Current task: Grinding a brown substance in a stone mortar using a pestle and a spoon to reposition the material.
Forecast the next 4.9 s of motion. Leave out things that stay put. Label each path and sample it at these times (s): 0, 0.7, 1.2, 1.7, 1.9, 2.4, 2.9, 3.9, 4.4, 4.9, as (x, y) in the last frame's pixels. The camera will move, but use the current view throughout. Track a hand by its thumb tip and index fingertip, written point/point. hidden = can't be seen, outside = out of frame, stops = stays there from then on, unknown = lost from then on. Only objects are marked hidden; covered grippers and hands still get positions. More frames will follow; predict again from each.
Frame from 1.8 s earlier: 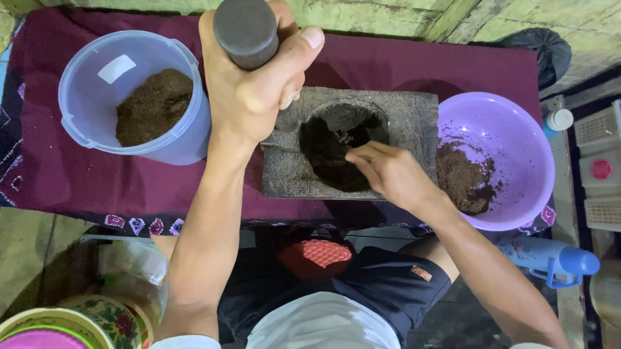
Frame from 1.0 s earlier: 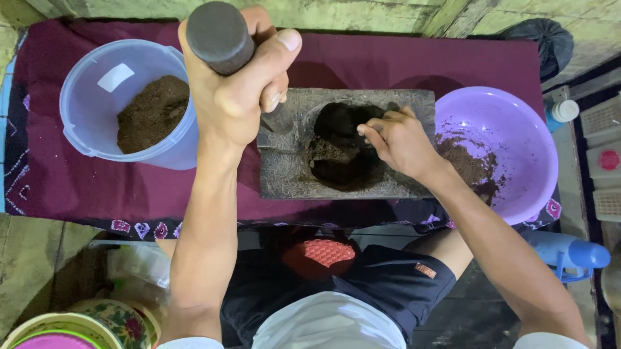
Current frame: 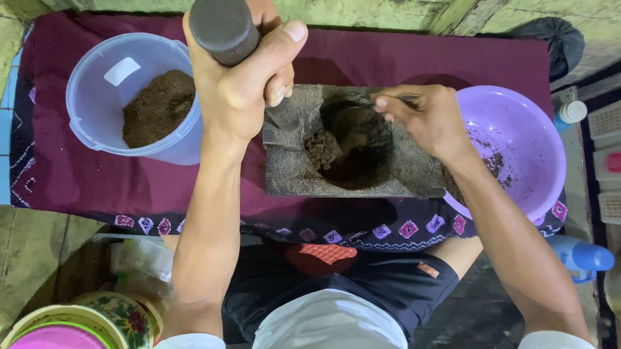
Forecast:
dark cylindrical pestle: (234, 47) (233, 48) (235, 47) (234, 46) (236, 47) (243, 50) (240, 41) (245, 40) stops
small metal spoon: (369, 105) (328, 111) (324, 122) (336, 119) (323, 127) (343, 128) (348, 138) (355, 132) (342, 131) (342, 123)
left hand: (291, 29)/(269, 57) (287, 30)/(273, 55) (289, 27)/(270, 56) (287, 26)/(277, 38) (291, 29)/(272, 61) (297, 31)/(279, 46) (298, 21)/(289, 32) (298, 22)/(291, 28) (298, 20)/(290, 25) (300, 23)/(295, 29)
right hand: (382, 101)/(377, 96) (339, 114)/(334, 121) (337, 114)/(330, 119) (355, 103)/(345, 113) (335, 115)/(330, 131) (345, 125)/(339, 130) (352, 137)/(341, 138) (353, 141)/(354, 147) (339, 128)/(339, 130) (346, 128)/(346, 135)

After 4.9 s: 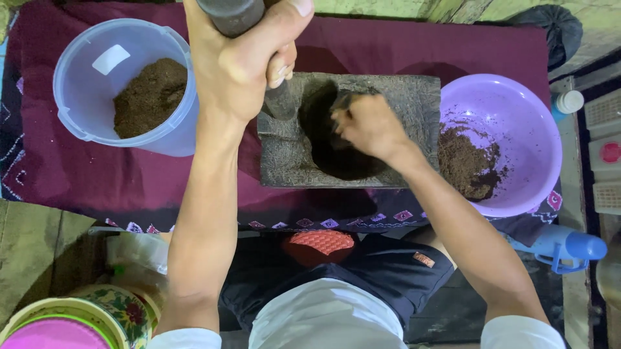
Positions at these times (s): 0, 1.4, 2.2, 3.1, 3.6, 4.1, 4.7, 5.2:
dark cylindrical pestle: (241, 19) (240, 18) (273, 99) (274, 107) (270, 107) (273, 104) (274, 101) (279, 98)
small metal spoon: (340, 111) (336, 119) (351, 103) (359, 117) (372, 117) (370, 103) (368, 122) (374, 109)
left hand: (296, 1)/(290, 7) (289, 6)/(286, 32) (285, 2)/(285, 47) (288, 6)/(282, 43) (289, 1)/(282, 43) outside/(291, 33) outside/(306, 43) (303, 6)/(301, 49)
right hand: (344, 117)/(344, 125) (347, 109)/(345, 108) (356, 93)/(349, 94) (365, 106)/(378, 137) (373, 115)/(367, 138) (375, 95)/(376, 94) (368, 115)/(367, 132) (382, 109)/(375, 95)

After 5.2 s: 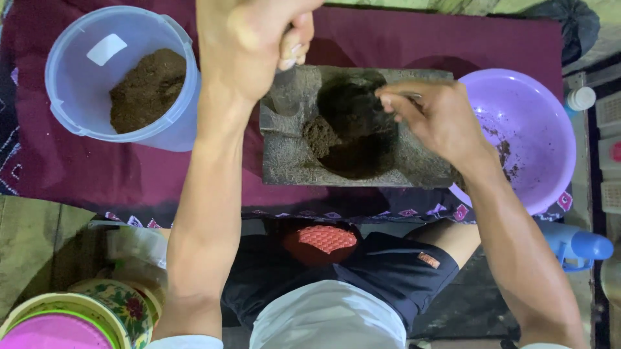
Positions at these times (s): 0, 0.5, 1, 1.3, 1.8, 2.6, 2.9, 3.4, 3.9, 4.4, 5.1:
small metal spoon: (380, 102) (375, 127) (365, 108) (357, 122) (333, 110) (349, 118) (352, 126) (348, 124) (360, 125) (357, 110) (385, 139)
left hand: outside/(307, 35) outside/(314, 31) outside/(312, 23) outside/(315, 25) outside/(305, 34) outside/(316, 3) outside/(311, 5) outside/(309, 19) outside outside outside/(314, 11)
right hand: (389, 102)/(381, 87) (378, 119)/(376, 136) (367, 108)/(366, 104) (368, 116)/(366, 111) (351, 105)/(340, 113) (362, 103)/(349, 122) (352, 125)/(345, 132) (345, 126)/(340, 132) (362, 129)/(355, 137) (357, 116)/(355, 122) (392, 130)/(386, 137)

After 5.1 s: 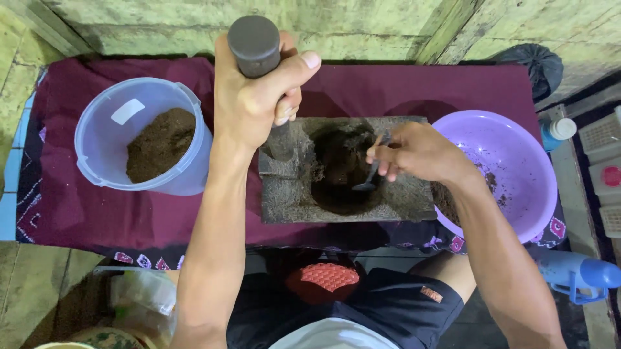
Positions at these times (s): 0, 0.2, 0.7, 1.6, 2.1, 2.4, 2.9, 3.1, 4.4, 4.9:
dark cylindrical pestle: (278, 136) (278, 139) (278, 137) (272, 134) (273, 135) (269, 136) (265, 136) (268, 139) (267, 136) (272, 133)
small metal spoon: (374, 167) (372, 171) (358, 161) (361, 141) (345, 137) (338, 160) (351, 145) (356, 139) (336, 146) (338, 154)
left hand: (308, 59)/(298, 72) (306, 61)/(297, 76) (309, 57)/(299, 67) (293, 53)/(279, 67) (298, 54)/(282, 68) (291, 53)/(277, 62) (287, 52)/(280, 71) (292, 58)/(287, 76) (293, 53)/(276, 60) (287, 49)/(281, 62)
right hand: (379, 158)/(375, 165) (377, 165)/(372, 171) (358, 158)/(353, 155) (367, 129)/(364, 126) (358, 137)/(353, 129) (342, 155)/(340, 155) (357, 141)/(358, 157) (365, 131)/(363, 131) (336, 146)/(334, 146) (341, 156)/(335, 160)

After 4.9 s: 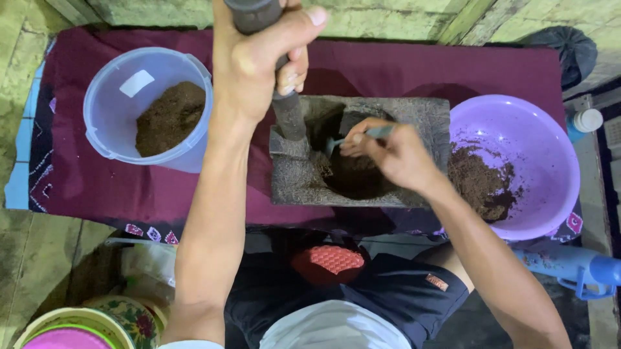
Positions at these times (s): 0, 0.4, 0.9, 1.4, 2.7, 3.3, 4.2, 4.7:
small metal spoon: (351, 140) (359, 148) (357, 157) (376, 144) (384, 141) (368, 139) (375, 141) (369, 143)
left hand: (311, 17)/(303, 32) (316, 20)/(301, 30) (329, 21)/(320, 55) (329, 26)/(321, 64) (329, 27)/(308, 37) (313, 24)/(306, 52) (312, 25)/(307, 62) (323, 30)/(316, 48)
right hand: (354, 142)/(348, 145) (355, 155)/(353, 163) (352, 164)/(354, 176) (379, 156)/(378, 162) (378, 144)/(374, 154) (386, 128)/(382, 131) (380, 130)/(377, 144) (372, 140)/(374, 152)

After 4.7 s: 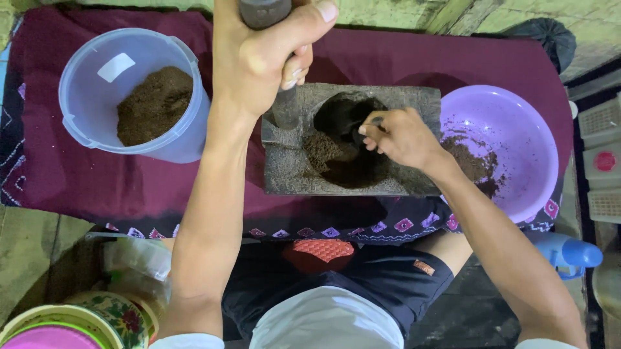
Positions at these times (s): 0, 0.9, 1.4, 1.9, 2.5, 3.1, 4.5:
small metal spoon: (363, 132) (351, 144) (327, 143) (322, 136) (341, 131) (350, 146) (352, 106)
left hand: (323, 10)/(315, 30) (327, 5)/(314, 47) (319, 4)/(310, 44) (326, 7)/(311, 26) (325, 7)/(314, 45) (323, 10)/(312, 48) (307, 14)/(307, 31)
right hand: (366, 129)/(368, 141) (373, 141)/(371, 151) (338, 138)/(336, 140) (329, 132)/(329, 137) (352, 120)/(352, 122) (362, 150)/(357, 143) (364, 99)/(359, 95)

